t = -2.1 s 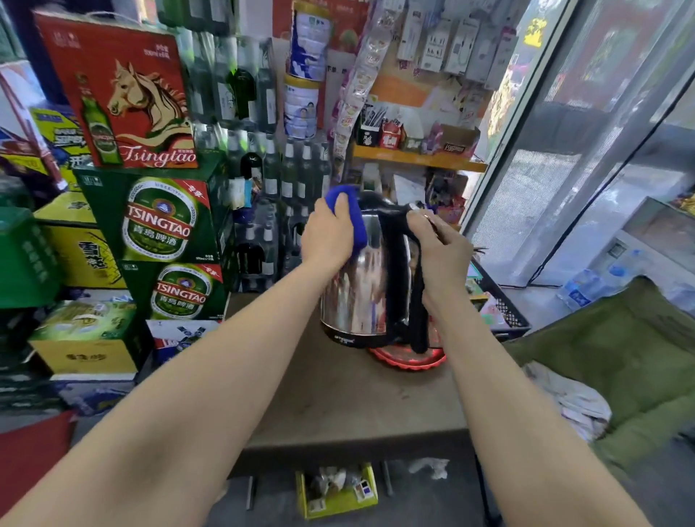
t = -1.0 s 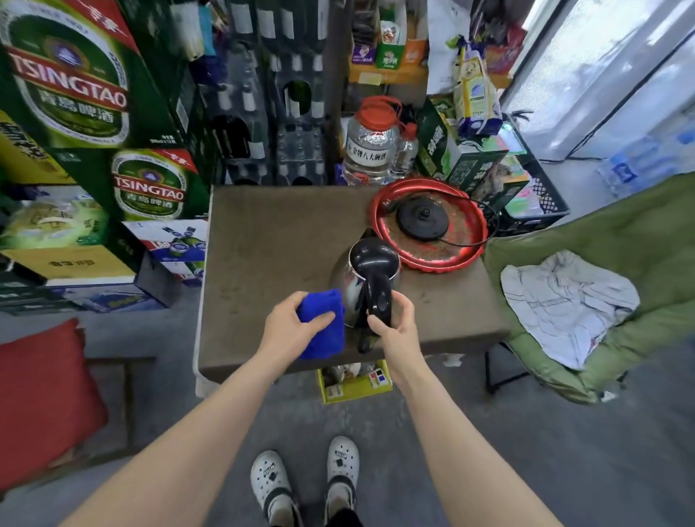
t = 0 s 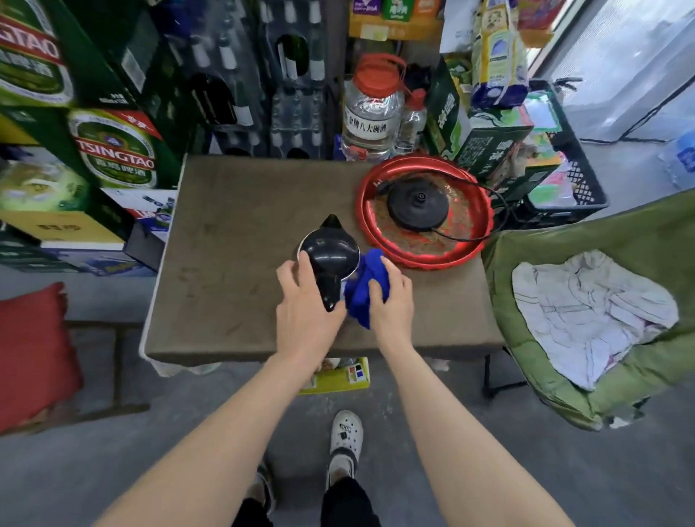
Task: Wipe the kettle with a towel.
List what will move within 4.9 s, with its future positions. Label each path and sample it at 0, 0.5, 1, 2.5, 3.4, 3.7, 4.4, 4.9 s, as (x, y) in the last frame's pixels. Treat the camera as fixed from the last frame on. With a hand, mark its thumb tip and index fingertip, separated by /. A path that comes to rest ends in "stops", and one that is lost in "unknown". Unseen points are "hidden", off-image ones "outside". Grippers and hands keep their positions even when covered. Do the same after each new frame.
steel electric kettle with black lid and handle: (330, 261) (321, 275) (320, 278) (320, 249) (317, 253) (329, 244) (308, 269) (310, 268)
blue towel: (367, 285) (362, 286) (363, 291) (337, 272) (338, 293) (357, 257) (349, 297) (350, 278)
left hand: (341, 297)/(307, 251) (304, 307)/(290, 249) (288, 301)/(291, 243) (308, 268)/(298, 218) (296, 273)/(292, 218) (332, 263)/(307, 203) (267, 266)/(307, 220) (315, 288)/(300, 227)
right hand: (373, 284)/(380, 259) (370, 273)/(365, 258) (371, 279)/(369, 267) (335, 285)/(349, 258) (347, 285)/(357, 272) (365, 253)/(374, 238) (366, 283)/(358, 272) (362, 266)/(353, 252)

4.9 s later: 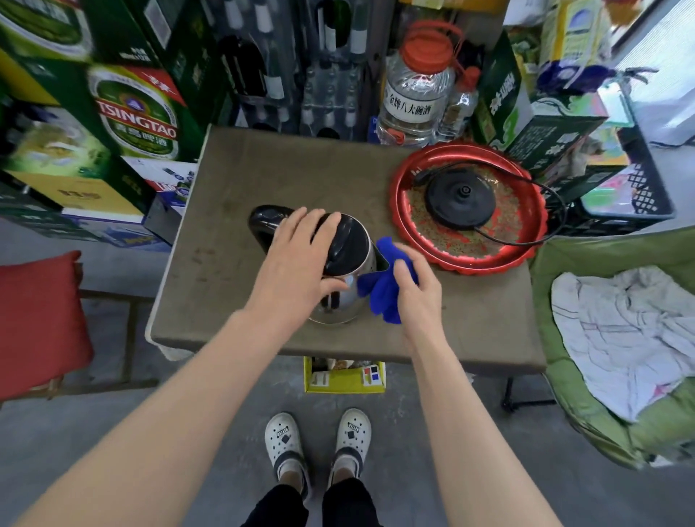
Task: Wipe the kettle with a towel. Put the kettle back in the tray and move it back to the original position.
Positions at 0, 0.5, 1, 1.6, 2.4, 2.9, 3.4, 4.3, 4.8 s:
steel electric kettle with black lid and handle: (339, 264) (322, 240) (289, 244) (247, 267) (274, 258) (304, 260) (295, 267) (464, 149) (491, 151)
blue towel: (386, 280) (358, 273) (325, 254) (290, 264) (329, 246) (369, 299) (380, 278) stops
left hand: (343, 287)/(332, 214) (333, 260)/(301, 192) (303, 272)/(264, 200) (245, 288)/(199, 232) (276, 263)/(229, 215) (302, 284)/(296, 217) (270, 290)/(244, 239) (456, 136)/(432, 99) (494, 130)/(470, 99)
right hand: (398, 266)/(390, 250) (371, 259)/(374, 242) (322, 252)/(326, 227) (283, 258)/(280, 238) (319, 231)/(318, 218) (371, 287)/(381, 268) (344, 231)/(340, 190) (536, 143)/(565, 128) (558, 145)/(576, 130)

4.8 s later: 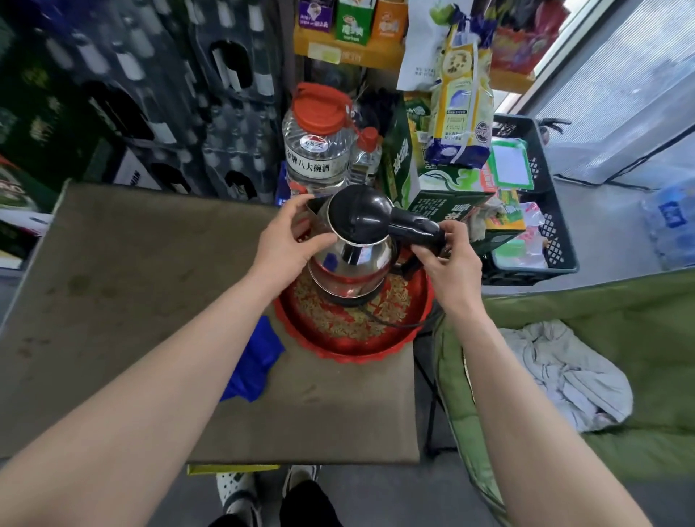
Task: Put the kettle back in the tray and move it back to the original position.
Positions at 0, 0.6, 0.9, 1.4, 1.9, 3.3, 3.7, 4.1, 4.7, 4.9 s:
steel electric kettle with black lid and handle: (355, 241) (363, 245) (367, 236) (364, 247) (370, 244) (350, 244) (321, 259) (184, 293) outside outside
round red tray: (354, 300) (354, 300) (354, 300) (354, 300) (354, 300) (355, 291) (333, 316) (182, 403) outside hidden
black kettle base with cord: (350, 298) (350, 298) (350, 298) (350, 298) (350, 298) hidden hidden hidden outside outside
left hand: (337, 237)/(317, 196) (345, 244)/(324, 198) (353, 230)/(331, 188) (346, 247)/(320, 201) (356, 256)/(325, 201) (283, 312)/(271, 287) (247, 333)/(238, 296) (49, 434)/(29, 379) outside unknown
right hand: (415, 245)/(433, 229) (422, 256)/(436, 244) (427, 242)/(440, 235) (422, 258)/(435, 245) (429, 262)/(443, 253) (422, 267)/(420, 267) (408, 285)/(408, 281) (310, 328)/(310, 316) outside outside

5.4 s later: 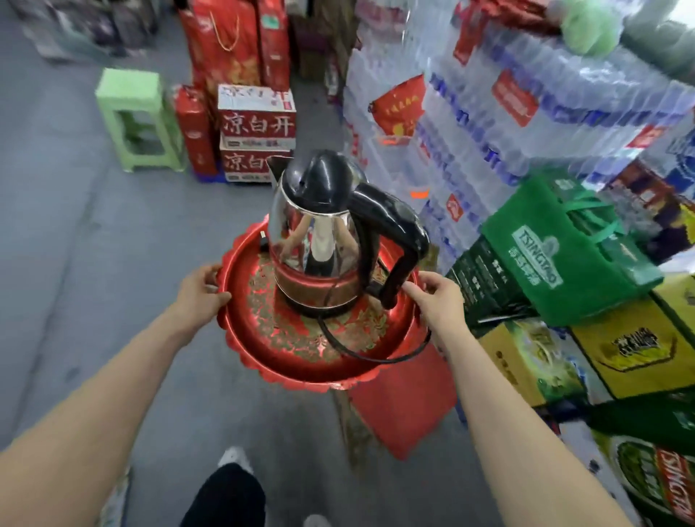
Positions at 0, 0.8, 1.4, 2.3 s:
steel electric kettle with black lid and handle: (324, 230) (259, 78) (249, 50) (258, 88)
round red tray: (319, 299) (257, 117) (239, 70) (249, 97)
black kettle base with cord: (317, 306) (255, 123) (238, 74) hidden
left hand: (222, 300)/(226, 271) (199, 104)/(202, 93) (198, 55)/(203, 48) (221, 83)/(227, 79)
right hand: (402, 285)/(404, 283) (303, 104)/(305, 107) (276, 72)/(276, 66) (274, 102)/(277, 99)

